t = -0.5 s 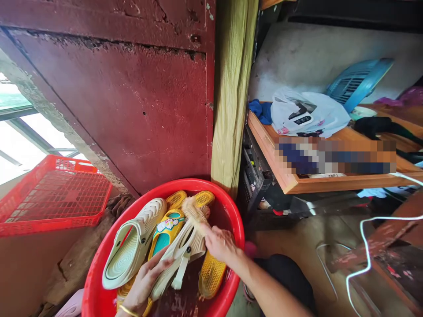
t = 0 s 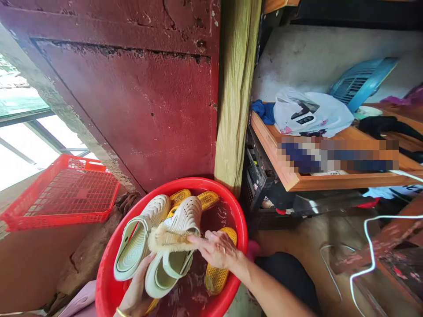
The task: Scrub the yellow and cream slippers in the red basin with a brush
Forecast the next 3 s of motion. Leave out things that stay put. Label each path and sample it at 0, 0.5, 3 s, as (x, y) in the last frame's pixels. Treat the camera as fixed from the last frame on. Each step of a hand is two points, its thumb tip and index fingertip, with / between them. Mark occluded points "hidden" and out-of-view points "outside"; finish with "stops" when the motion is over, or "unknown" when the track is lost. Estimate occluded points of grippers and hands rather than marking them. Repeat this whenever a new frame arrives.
cream clog slipper: (174, 247) (180, 248) (176, 229)
wooden scrub brush: (172, 240) (208, 203) (177, 257)
left hand: (160, 253)/(167, 251) (160, 257)/(180, 250) (158, 247)/(177, 246)
right hand: (200, 253)/(188, 242) (214, 224)/(210, 211) (203, 270)/(190, 259)

